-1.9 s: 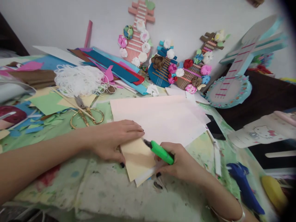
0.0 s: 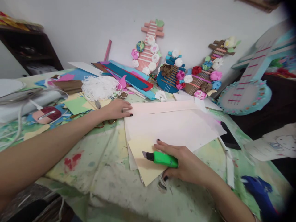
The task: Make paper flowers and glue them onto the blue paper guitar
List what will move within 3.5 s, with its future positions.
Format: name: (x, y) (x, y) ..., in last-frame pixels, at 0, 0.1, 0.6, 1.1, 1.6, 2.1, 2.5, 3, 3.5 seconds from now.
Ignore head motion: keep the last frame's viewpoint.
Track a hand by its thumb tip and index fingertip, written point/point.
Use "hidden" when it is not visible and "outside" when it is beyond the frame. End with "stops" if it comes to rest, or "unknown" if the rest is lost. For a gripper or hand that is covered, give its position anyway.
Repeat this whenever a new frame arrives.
green utility knife: (162, 158) (162, 158) (163, 159) (171, 152) (178, 141) (178, 138) (179, 138) (192, 139) (182, 141)
pale yellow paper square: (147, 160) (147, 161) (146, 160) (153, 162) (158, 164) (156, 158) (156, 158) (161, 164) (160, 167)
left hand: (131, 114)/(133, 110) (129, 111)/(132, 109) (126, 109)/(131, 111) (126, 104)/(130, 105) (128, 105)/(131, 106) (129, 109)/(131, 111) (127, 113)/(131, 113) (151, 178)/(160, 168) (148, 174)/(156, 161)
right hand: (165, 176)/(154, 147) (165, 174)/(154, 146) (164, 170)/(156, 148) (171, 165)/(162, 144) (176, 149)/(170, 134) (176, 144)/(173, 132) (177, 145)/(174, 132) (187, 136)/(185, 130) (173, 143)/(173, 135)

